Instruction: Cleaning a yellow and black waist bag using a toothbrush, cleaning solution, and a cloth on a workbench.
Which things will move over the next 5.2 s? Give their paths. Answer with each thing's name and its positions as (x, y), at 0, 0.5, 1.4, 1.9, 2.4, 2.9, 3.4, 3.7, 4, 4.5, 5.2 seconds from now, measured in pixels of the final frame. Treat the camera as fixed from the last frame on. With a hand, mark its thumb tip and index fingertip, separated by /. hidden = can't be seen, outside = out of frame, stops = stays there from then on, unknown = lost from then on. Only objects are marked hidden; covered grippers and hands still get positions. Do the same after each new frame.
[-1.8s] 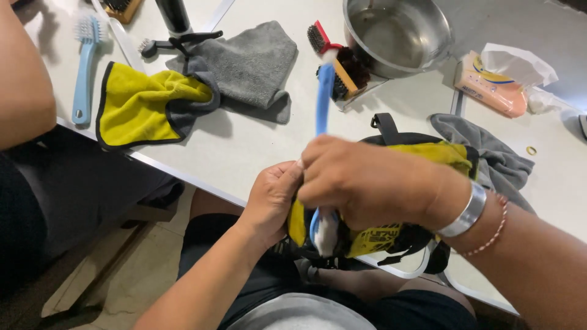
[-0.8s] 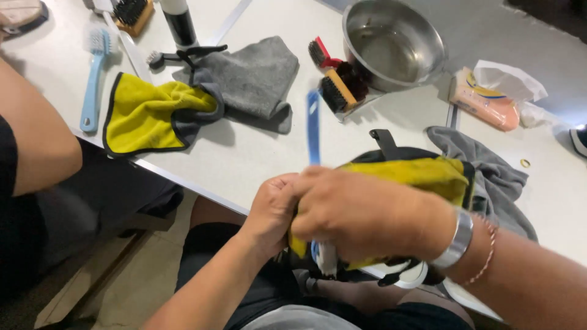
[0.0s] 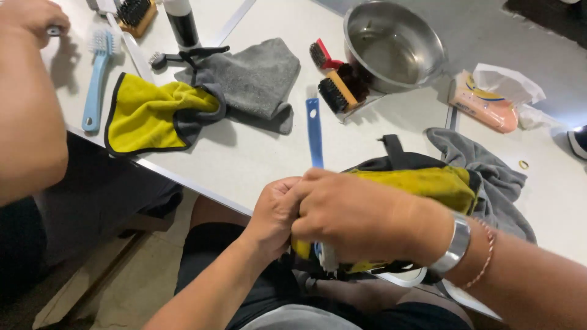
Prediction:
blue long-handled brush with white bristles: (318, 179) (324, 181) (392, 106) (402, 76) (371, 138) (347, 120) (369, 91) (491, 33) (443, 53) (423, 57) (408, 125)
yellow and black waist bag: (387, 215) (388, 212) (379, 221) (381, 229) (377, 234) (365, 227) (371, 232) (385, 230) (397, 217) (391, 212) (376, 215)
left hand: (307, 177)/(313, 198) (311, 178)/(313, 202) (309, 180)/(306, 207) (316, 199)/(301, 225) (319, 201)/(311, 226) (318, 197)/(304, 221) (316, 198)/(305, 223) (318, 200)/(309, 223) (326, 201)/(328, 214) (336, 216)/(331, 216) (320, 189)/(336, 197)
right hand: (341, 204)/(329, 226) (338, 223)/(333, 228) (348, 150)/(367, 145) (367, 126)/(377, 131) (342, 146)/(378, 157) (316, 161)/(353, 168) (323, 125)/(363, 136) (477, 40)/(477, 31) (433, 56)/(433, 55) (417, 54)/(416, 56) (392, 124)/(392, 159)

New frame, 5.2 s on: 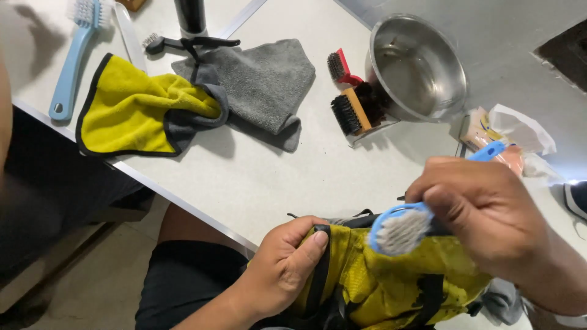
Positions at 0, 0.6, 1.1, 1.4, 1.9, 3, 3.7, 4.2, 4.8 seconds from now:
blue long-handled brush with white bristles: (445, 188) (384, 165) (361, 178) (384, 147) (376, 139) (351, 145) (362, 141) (361, 128) (348, 163)
yellow and black waist bag: (385, 275) (375, 289) (370, 295) (378, 296) (369, 273) (365, 272) (372, 273) (364, 265) (367, 271)
left hand: (324, 234)/(339, 242) (321, 237)/(336, 250) (320, 234)/(302, 258) (321, 245)/(298, 269) (316, 213)/(309, 241) (309, 204)/(309, 233) (308, 202)/(308, 230) (304, 205)/(310, 231) (303, 203)/(305, 231)
right hand: (430, 187)/(415, 217) (341, 206)/(378, 224) (328, 212)/(367, 229) (349, 184)/(379, 204) (329, 192)/(367, 218) (307, 181)/(348, 202) (319, 184)/(360, 199) (309, 174)/(348, 194) (309, 191)/(352, 207)

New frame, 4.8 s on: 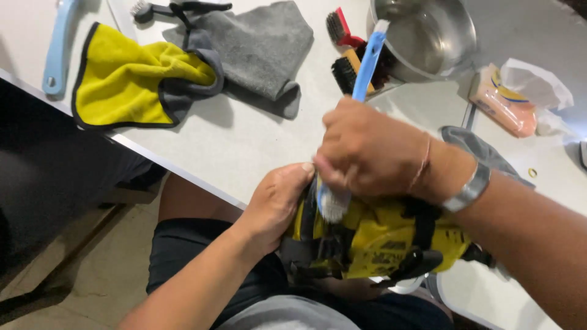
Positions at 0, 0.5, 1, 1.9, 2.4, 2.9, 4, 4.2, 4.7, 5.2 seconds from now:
blue long-handled brush with white bristles: (353, 117) (355, 115) (346, 114) (413, 105) (439, 91) (433, 88) (398, 102) (412, 87) (537, 90) (457, 115)
yellow and black waist bag: (376, 227) (372, 231) (370, 233) (385, 221) (404, 209) (409, 206) (402, 211) (405, 211) (418, 202) (422, 205)
left hand: (309, 164)/(312, 192) (309, 159)/(317, 185) (308, 163)/(309, 189) (333, 146)/(339, 175) (355, 134)/(358, 161) (355, 136)/(354, 159) (355, 136)/(346, 160) (351, 134)/(342, 157) (356, 135)/(347, 160) (357, 137)/(353, 165)
right hand: (314, 150)/(359, 163) (307, 163)/(347, 174) (303, 159)/(343, 174) (341, 143)/(381, 164) (365, 123)/(407, 150) (361, 124)/(401, 147) (361, 134)/(394, 152) (350, 141)/(388, 154) (471, 92)/(472, 90) (430, 127)/(419, 114)

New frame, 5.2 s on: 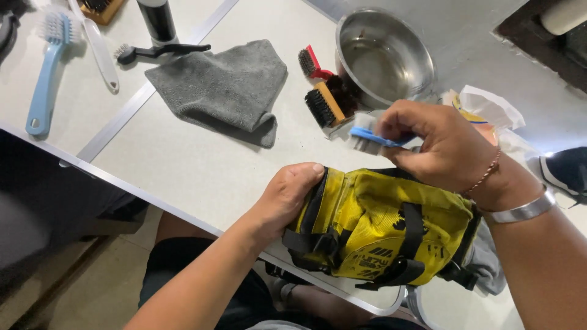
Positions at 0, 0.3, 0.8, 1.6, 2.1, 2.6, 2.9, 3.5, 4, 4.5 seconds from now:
blue long-handled brush with white bristles: (408, 145) (383, 160) (381, 170) (449, 81) (371, 115) (387, 115) (384, 123) (358, 147) (351, 150) (363, 144)
yellow and black waist bag: (385, 227) (380, 228) (381, 232) (379, 233) (366, 244) (370, 244) (370, 244) (370, 249) (386, 241) (380, 241)
left hand: (323, 167)/(321, 192) (326, 169)/(323, 193) (328, 171)/(324, 194) (326, 172)/(328, 197) (328, 179)/(319, 204) (327, 183)/(320, 208) (325, 183)/(319, 209) (329, 187)/(312, 207) (327, 177)/(310, 198) (323, 176)/(310, 195)
right hand: (387, 155)/(375, 144) (365, 154)/(350, 156) (364, 179)/(374, 183) (444, 69)/(488, 1) (409, 44)/(390, 59) (394, 76)/(384, 84) (388, 78)/(383, 87) (370, 87)/(361, 95) (379, 88)/(357, 111) (387, 91)/(366, 110)

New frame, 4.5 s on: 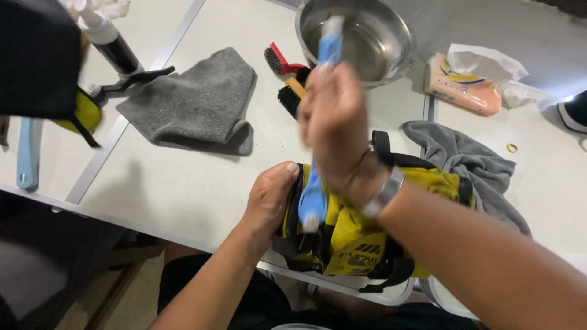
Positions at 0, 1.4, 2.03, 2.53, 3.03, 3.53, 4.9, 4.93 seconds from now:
blue long-handled brush with white bristles: (321, 128) outside (574, 245) (553, 251) stops
yellow and black waist bag: (367, 225) (359, 212) (380, 221) (381, 224) (369, 219) (382, 205) (359, 213) (358, 211)
gray cloth with stitched hem: (468, 170) (468, 170) (468, 170) (475, 175) (526, 121) (320, 170) (409, 178) (413, 180)
left hand: (297, 168)/(288, 189) (293, 157)/(303, 173) (297, 165)/(304, 182) (293, 165)/(308, 189) (292, 163)/(305, 186) (285, 159)/(302, 178) (306, 200)/(300, 205) (308, 198)/(304, 201)
right hand: (330, 66)/(314, 92) outside (527, 266)/(545, 254) (501, 225)/(498, 236) (437, 144)/(454, 138) (319, 225)/(325, 234) (444, 194)/(432, 178) (453, 196)/(440, 171)

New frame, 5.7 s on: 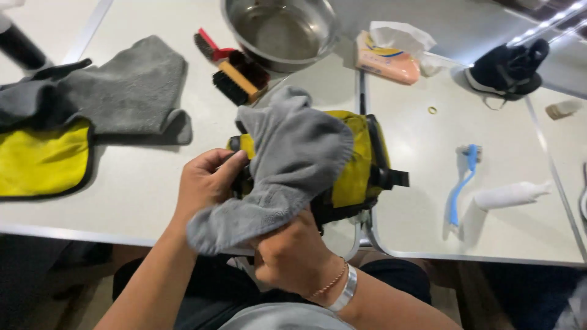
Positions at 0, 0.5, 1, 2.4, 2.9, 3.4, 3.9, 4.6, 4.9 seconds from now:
blue long-handled brush with white bristles: (460, 185) (460, 185) (460, 185) (444, 197) (307, 206) (318, 221) (315, 208) (324, 193) (330, 161)
yellow and black waist bag: (321, 170) (301, 188) (304, 181) (309, 172) (294, 169) (292, 172) (291, 172) (287, 170) (282, 175)
gray cloth with stitched hem: (280, 170) (535, 89) (365, 125) (388, 131) stops
left hand: (245, 154)/(244, 164) (240, 149)/(255, 161) (226, 161)/(228, 157) (239, 183)/(238, 202) (238, 185)/(235, 205) (240, 186)/(234, 206) (236, 183)/(231, 204) (237, 187)/(231, 207) (236, 194)/(235, 214)
right hand: (259, 240)/(248, 234) outside (377, 164)/(378, 125) (432, 212)/(436, 195) (303, 198)/(317, 223) (305, 215)/(329, 231) (301, 204)/(318, 223) (306, 195)/(326, 213) (328, 175)/(319, 165)

